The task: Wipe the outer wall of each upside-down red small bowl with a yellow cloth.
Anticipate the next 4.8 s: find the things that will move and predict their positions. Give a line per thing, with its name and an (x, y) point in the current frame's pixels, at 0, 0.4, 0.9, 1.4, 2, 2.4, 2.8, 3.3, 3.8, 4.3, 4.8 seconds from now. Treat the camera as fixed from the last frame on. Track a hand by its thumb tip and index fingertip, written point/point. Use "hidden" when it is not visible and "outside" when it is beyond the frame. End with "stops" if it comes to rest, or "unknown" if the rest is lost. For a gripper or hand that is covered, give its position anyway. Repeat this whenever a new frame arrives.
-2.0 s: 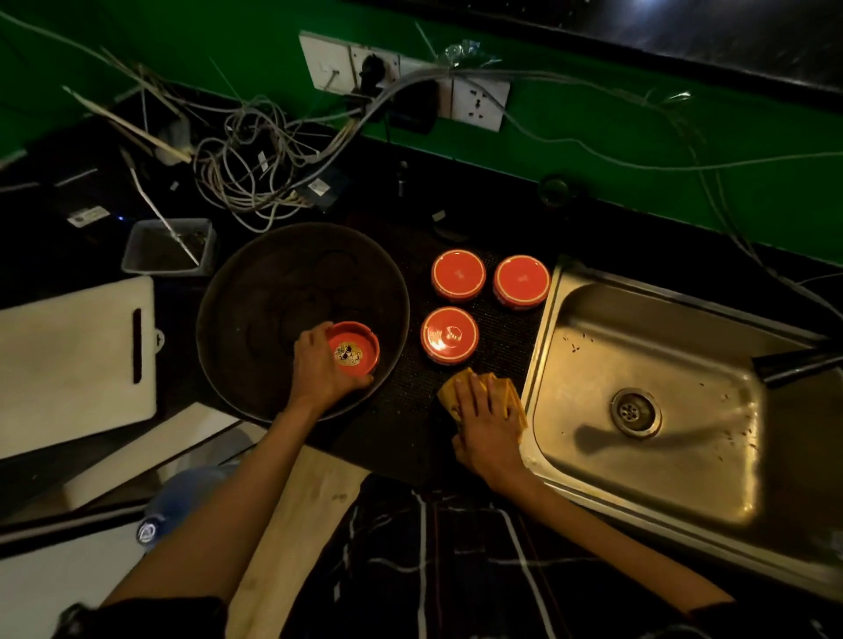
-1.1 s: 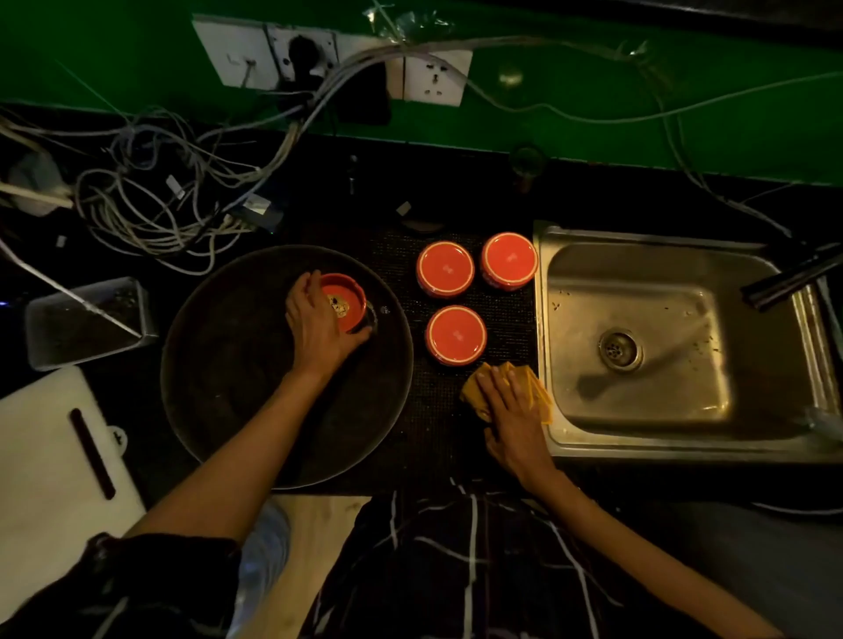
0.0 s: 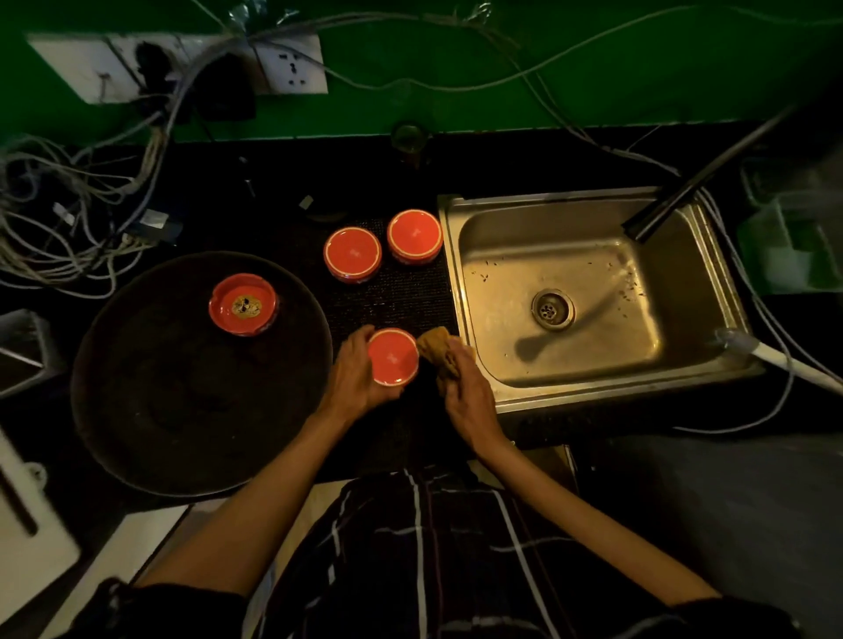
small red bowl: (391, 357) (381, 374) (388, 364) (388, 374) (393, 366) (387, 373) (389, 362) (388, 367) (391, 368) (377, 369) (391, 366)
yellow cloth: (439, 349) (413, 354) (409, 375) (406, 349) (417, 375) (404, 348) (406, 378) (407, 353) (421, 366) (407, 358) (420, 367)
left hand: (405, 393)/(370, 330) (399, 405)/(378, 346) (384, 398)/(372, 348) (394, 406)/(380, 349) (390, 404)/(374, 348) (393, 404)/(374, 350) (387, 397)/(374, 350) (393, 402)/(375, 352) (393, 408)/(374, 349) (382, 394)/(372, 354) (393, 408)/(373, 349)
right hand: (450, 378)/(452, 336) (402, 393)/(390, 340) (412, 413)/(388, 377) (415, 377)/(399, 332) (413, 411)/(405, 367) (397, 388)/(391, 338) (404, 414)/(383, 381) (394, 377)/(390, 339) (424, 408)/(398, 370) (374, 395)/(366, 357) (420, 410)/(394, 379)

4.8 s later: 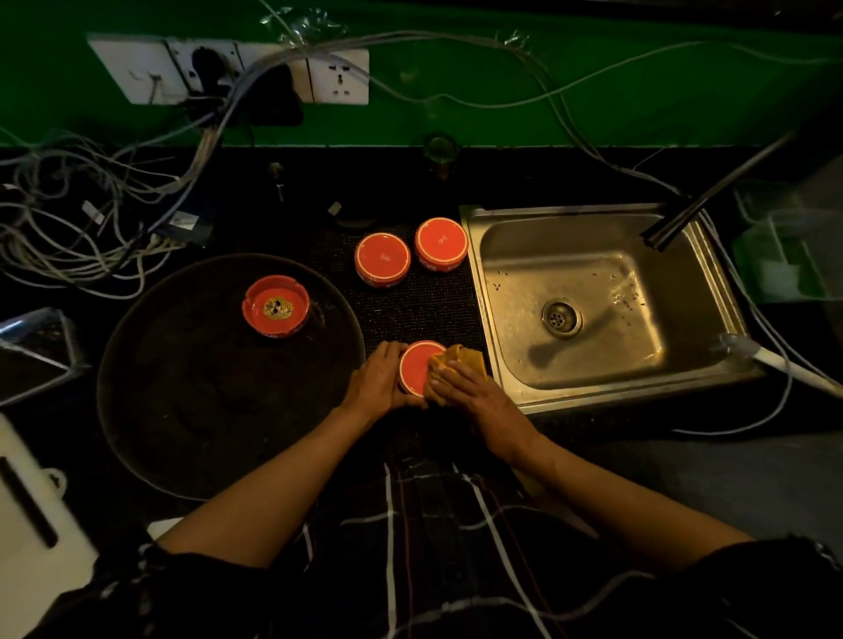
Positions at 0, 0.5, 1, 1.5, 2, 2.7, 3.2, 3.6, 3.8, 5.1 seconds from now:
small red bowl: (421, 368) (410, 371) (427, 370) (439, 372) (432, 356) (437, 359) (415, 382) (410, 371) (420, 369) (431, 368)
yellow cloth: (456, 368) (445, 362) (478, 371) (484, 379) (484, 379) (486, 378) (440, 356) (428, 367) (434, 367) (442, 382)
left hand: (431, 407)/(406, 350) (415, 387)/(407, 355) (433, 409)/(406, 346) (435, 404)/(447, 339) (444, 393)/(422, 324) (446, 395)/(424, 324) (410, 412)/(404, 345) (403, 409)/(397, 338) (432, 391)/(430, 354) (411, 392)/(432, 325)
right hand: (456, 410)/(432, 379) (405, 375)/(401, 353) (461, 392)/(456, 365) (475, 411)/(471, 368) (473, 411)/(472, 368) (479, 412)/(477, 360) (442, 387)/(446, 337) (426, 405)/(407, 364) (427, 403)/(414, 393) (463, 385)/(451, 368)

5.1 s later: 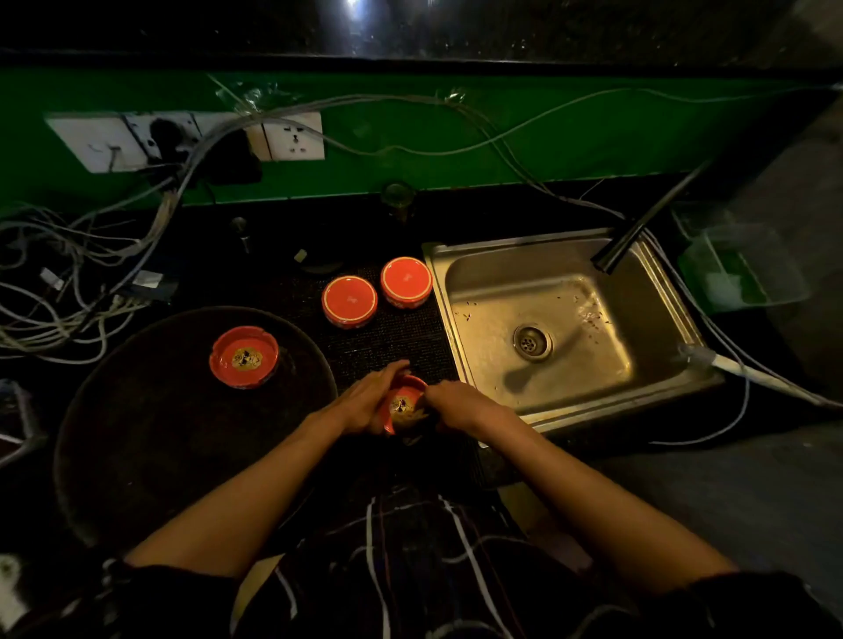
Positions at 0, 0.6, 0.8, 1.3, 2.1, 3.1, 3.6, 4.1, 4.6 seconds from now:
small red bowl: (404, 404) (394, 387) (392, 385) (393, 391) (404, 387) (397, 399) (257, 417) (191, 401) (190, 406)
yellow cloth: (416, 418) (420, 392) (419, 392) (425, 386) (429, 393) (432, 379) (429, 391) (423, 387) (422, 386)
left hand: (387, 430)/(403, 361) (416, 426)/(380, 375) (383, 440)/(375, 373) (394, 421)/(381, 365) (403, 433)/(384, 376) (404, 437)/(379, 366) (288, 444)/(222, 405) (232, 419)/(145, 402) (322, 352)/(286, 314)
right hand: (437, 418)/(424, 403) (425, 427)/(403, 384) (405, 424)/(401, 384) (412, 404)/(406, 402) (408, 428)/(406, 383) (452, 416)/(435, 378) (419, 420)/(415, 369) (426, 426)/(414, 376) (428, 424)/(416, 370)

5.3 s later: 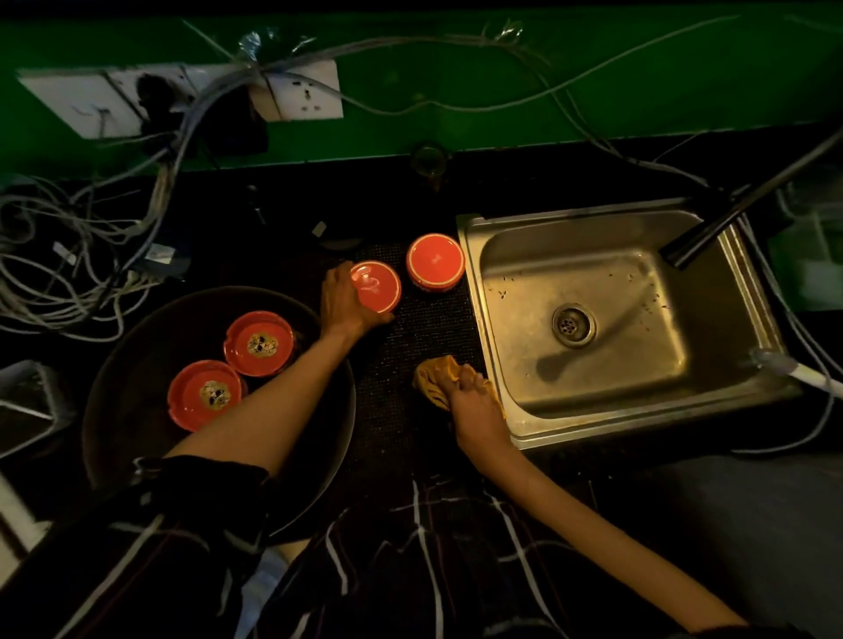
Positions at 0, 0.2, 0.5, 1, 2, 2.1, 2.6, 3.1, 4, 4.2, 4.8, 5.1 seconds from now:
small red bowl: (374, 287) (391, 325) (419, 399) (391, 403) (415, 407) (408, 417) (407, 405) (403, 407) hidden hidden hidden (410, 407)
yellow cloth: (448, 381) (447, 371) (448, 366) (420, 405) (446, 391) (429, 394) (433, 414) (426, 393) (425, 388) (428, 410) (429, 407) (450, 398)
left hand: (393, 318)/(349, 266) (406, 361)/(371, 300) (432, 436)/(408, 369) (412, 427)/(376, 372) (427, 451)/(400, 381) (428, 448)/(402, 383) (417, 438)/(398, 381) (418, 442)/(398, 379) (424, 444)/(399, 390) (416, 428)/(400, 387) (416, 430)/(399, 387) (422, 450)/(393, 383)
right hand: (457, 414)/(440, 361) (466, 402)/(455, 358) (466, 408)/(451, 352) (418, 449)/(386, 409) (469, 426)/(445, 376) (435, 428)/(414, 378) (450, 452)/(418, 411) (413, 421)/(406, 366) (412, 433)/(399, 380) (429, 450)/(404, 417) (432, 445)/(399, 406) (458, 436)/(442, 394)

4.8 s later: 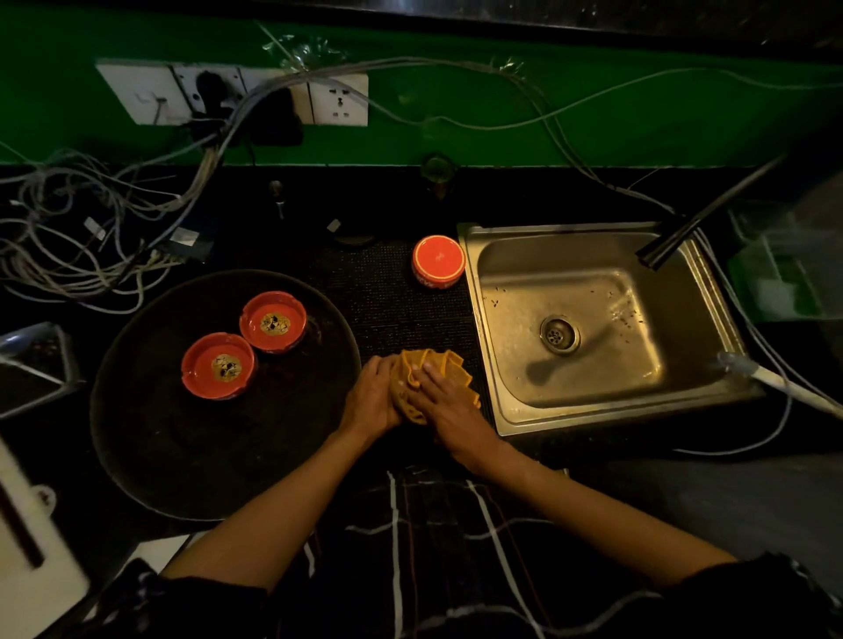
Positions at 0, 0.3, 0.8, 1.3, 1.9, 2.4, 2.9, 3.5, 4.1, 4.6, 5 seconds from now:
small red bowl: hidden (414, 383) (411, 383) (424, 385) (422, 362) (416, 372) (408, 359) (416, 368) (411, 356) (416, 356) (418, 367)
yellow cloth: (432, 383) (452, 376) (443, 382) (470, 382) (472, 382) (480, 371) (432, 366) (430, 374) (431, 359) (434, 360) (448, 361)
left hand: (420, 401)/(404, 366) (425, 421)/(398, 362) (421, 423)/(399, 362) (421, 408)/(423, 346) (437, 398)/(411, 334) (426, 413)/(402, 341) (411, 394)/(400, 345) (409, 397)/(412, 335) (418, 398)/(401, 346) (419, 388)/(414, 338) (413, 397)/(417, 335)
right hand: (433, 421)/(404, 381) (458, 411)/(444, 370) (458, 423)/(430, 379) (478, 424)/(469, 372) (477, 427)/(473, 371) (482, 381)/(483, 352) (407, 397)/(410, 353) (438, 389)/(434, 377) (429, 386)/(430, 356) (421, 391)/(410, 363) (456, 379)/(451, 364)

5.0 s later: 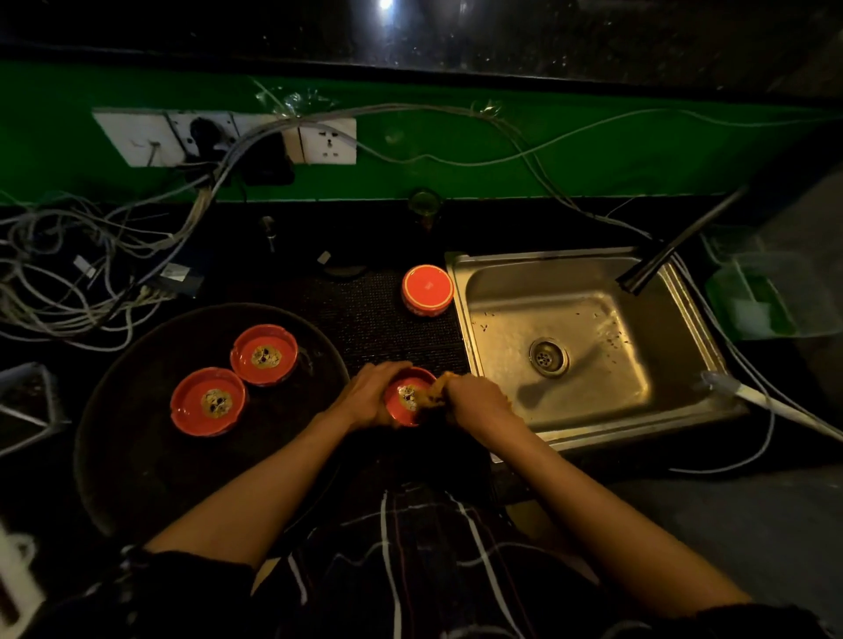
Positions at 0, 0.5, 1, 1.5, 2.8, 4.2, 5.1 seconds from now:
small red bowl: (410, 397) (409, 382) (409, 379) (412, 393) (408, 374) (342, 390) (318, 405)
yellow cloth: (440, 390) (432, 393) (432, 393) (424, 390) (440, 381) (462, 399) (458, 397)
left hand: (405, 427)/(408, 364) (414, 409)/(393, 372) (400, 417)/(391, 360) (412, 423)/(416, 362) (409, 402)/(407, 355) (368, 423)/(321, 361) (355, 422)/(319, 378)
right hand: (447, 408)/(442, 393) (422, 423)/(408, 401) (399, 404)/(396, 394) (438, 407)/(433, 387) (412, 400)/(408, 389) (446, 426)/(451, 375) (445, 429)/(446, 378)

